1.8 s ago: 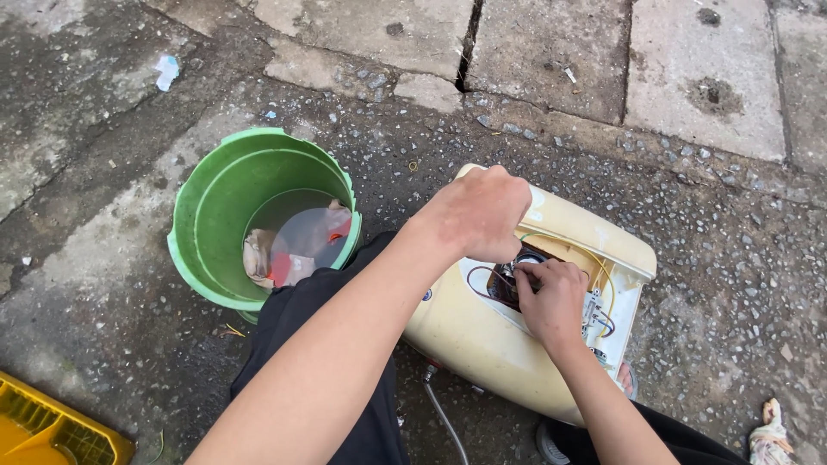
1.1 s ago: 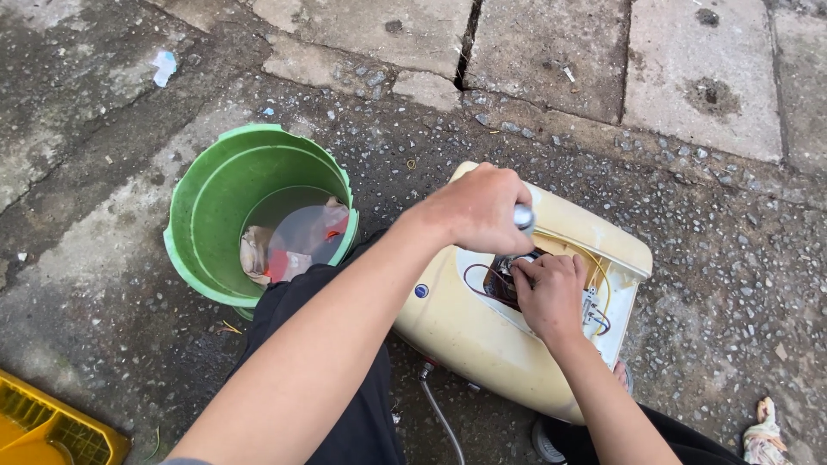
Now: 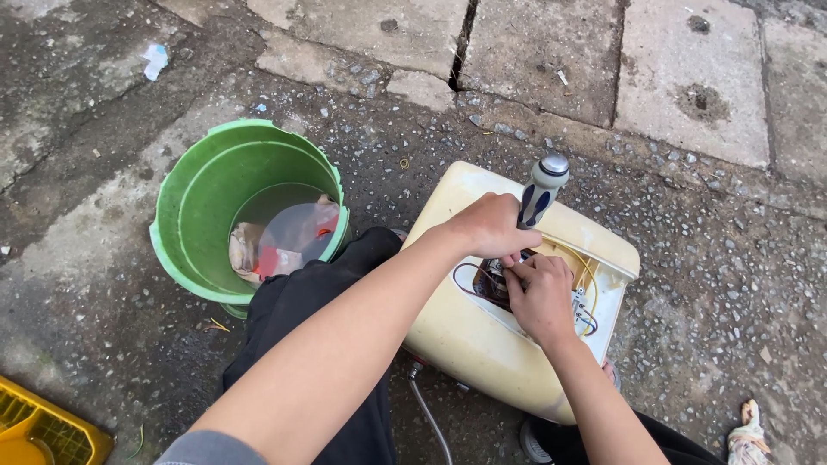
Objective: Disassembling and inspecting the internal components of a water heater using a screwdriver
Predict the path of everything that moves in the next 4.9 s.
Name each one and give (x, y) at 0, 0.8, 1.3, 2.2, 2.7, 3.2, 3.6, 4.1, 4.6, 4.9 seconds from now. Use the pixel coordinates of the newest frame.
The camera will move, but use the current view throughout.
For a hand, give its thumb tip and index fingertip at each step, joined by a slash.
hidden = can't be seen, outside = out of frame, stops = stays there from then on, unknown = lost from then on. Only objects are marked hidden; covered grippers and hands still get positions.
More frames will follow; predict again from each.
grey and blue screwdriver with metal cap: (539, 196) (540, 208) (541, 210) (554, 240) (554, 231) (562, 225) (557, 228) (558, 237) (559, 230) (560, 246)
left hand: (531, 240)/(517, 248) (528, 245)/(513, 245) (531, 247)/(513, 249) (527, 270)/(513, 256) (559, 262)/(534, 246) (560, 243)/(538, 231) (537, 247)/(530, 242) (540, 255)/(545, 243) (543, 253)/(537, 239) (545, 269)/(548, 260)
right hand: (510, 273)/(504, 270) (509, 271)/(504, 272) (508, 271)/(507, 282) (546, 247)/(551, 209) (558, 245)/(550, 208) (563, 240)/(560, 199) (544, 234)/(563, 203) (553, 249)/(561, 211) (548, 244)/(573, 214) (563, 264)/(559, 222)

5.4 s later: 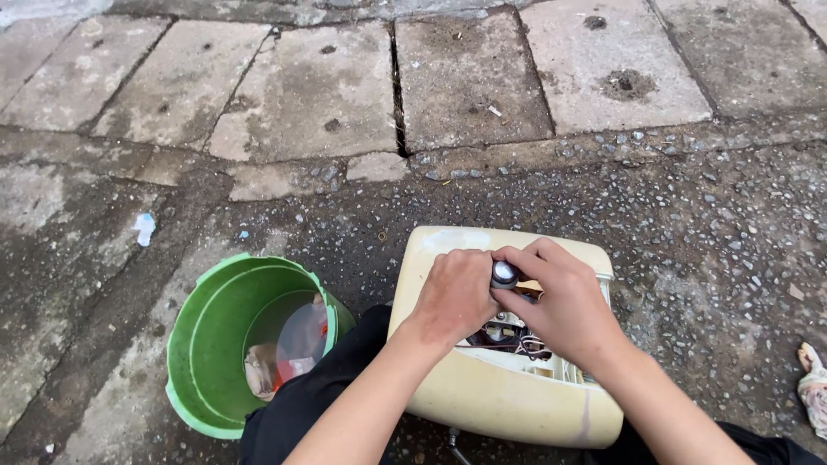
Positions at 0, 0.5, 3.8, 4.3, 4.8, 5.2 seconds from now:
grey and blue screwdriver with metal cap: (503, 275) (486, 269) hidden hidden hidden hidden
beige Ariston cover panel with dial: hidden hidden outside (667, 464) (618, 401) (557, 323)
left hand: (492, 285)/(488, 285) (498, 289)/(466, 285) outside outside outside (423, 326)/(431, 304)
right hand: (498, 295)/(496, 256) (503, 298)/(500, 256) outside unknown

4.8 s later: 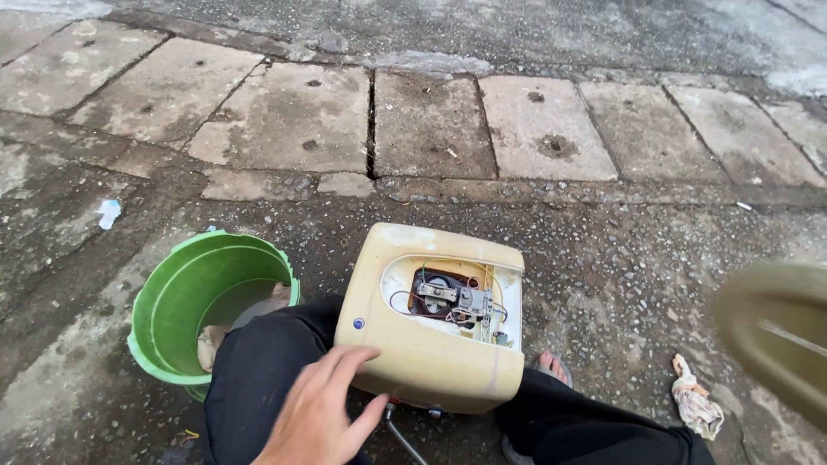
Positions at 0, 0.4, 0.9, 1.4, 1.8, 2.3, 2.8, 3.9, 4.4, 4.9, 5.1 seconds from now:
beige Ariston cover panel with dial: (535, 356) (492, 277) (472, 293) (470, 299) (465, 301) (463, 301) (463, 297) (462, 269) (462, 269) (462, 269) (466, 286)
left hand: (375, 399)/(370, 353) (398, 263)/(404, 254) (414, 288)/(384, 280) (416, 296)/(384, 277) (411, 282)/(357, 253) (415, 276)/(359, 253) (410, 275)/(361, 250) unknown

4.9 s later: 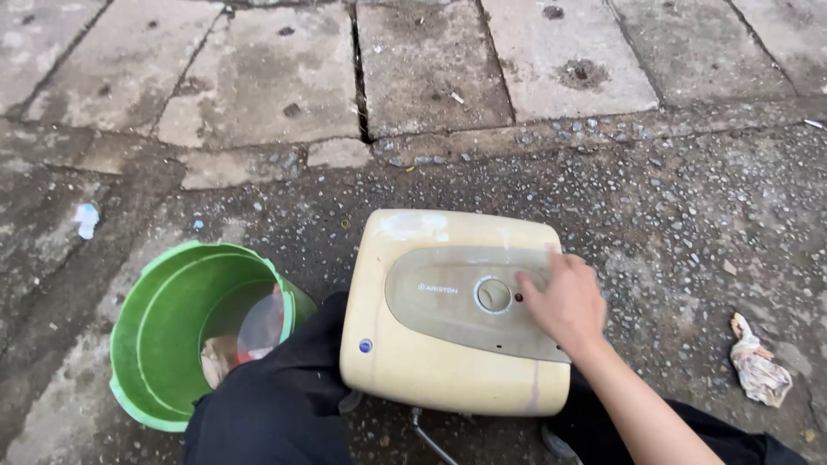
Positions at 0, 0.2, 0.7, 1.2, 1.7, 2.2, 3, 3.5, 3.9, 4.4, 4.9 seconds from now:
beige Ariston cover panel with dial: (481, 300) (492, 307) (501, 262) (448, 210) (436, 210) (508, 312) (488, 308) (487, 310) (486, 311) (475, 314) (482, 318)
left hand: (400, 438)/(460, 392) (410, 322)/(408, 283) (469, 312)/(481, 244) (412, 273)/(419, 249) (399, 261)/(404, 236) (496, 337)/(502, 297) (490, 349)/(493, 312) (494, 343)/(481, 290) stops
right hand: (522, 284)/(549, 259) (548, 292)/(568, 310) (595, 225)/(554, 220) (511, 315)/(513, 300) (514, 296)/(511, 291) (571, 290)/(570, 305) (555, 288)/(572, 299) (552, 298)/(572, 317) (506, 310)/(517, 289) (505, 313)/(500, 308) (551, 294)/(575, 273)

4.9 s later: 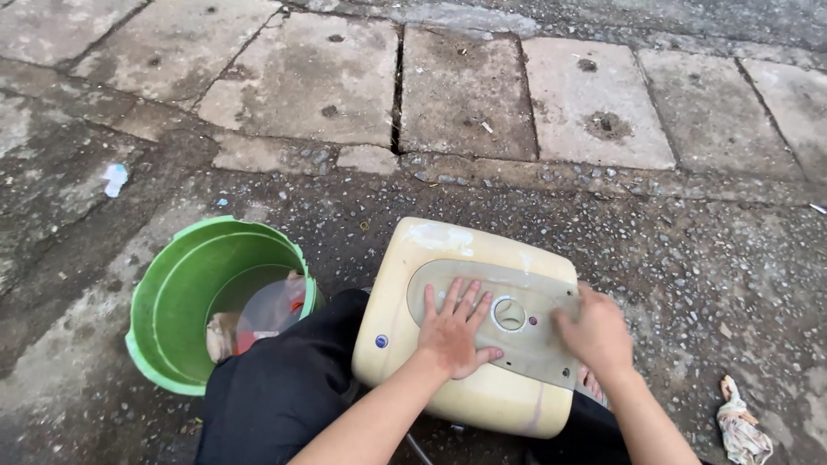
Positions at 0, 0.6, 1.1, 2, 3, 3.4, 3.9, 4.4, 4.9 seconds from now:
beige Ariston cover panel with dial: (498, 319) (509, 279) (508, 304) (498, 318) (499, 320) (510, 299) (527, 283) (492, 310) (492, 314)
left hand: (502, 350)/(487, 296) (500, 331)/(497, 262) (509, 365)/(501, 284) (504, 363)/(487, 295) (503, 366)/(488, 293) (509, 358)/(491, 273) (489, 346)/(475, 267) (478, 355)/(474, 287) (496, 355)/(485, 295)
right hand: (555, 311)/(577, 296) (590, 268)/(600, 288) (566, 316)/(578, 320) (516, 322)/(512, 309) (562, 305)/(576, 341) (579, 289)/(599, 316) (583, 282)/(598, 290) (545, 333)/(562, 351) (550, 334)/(568, 348)

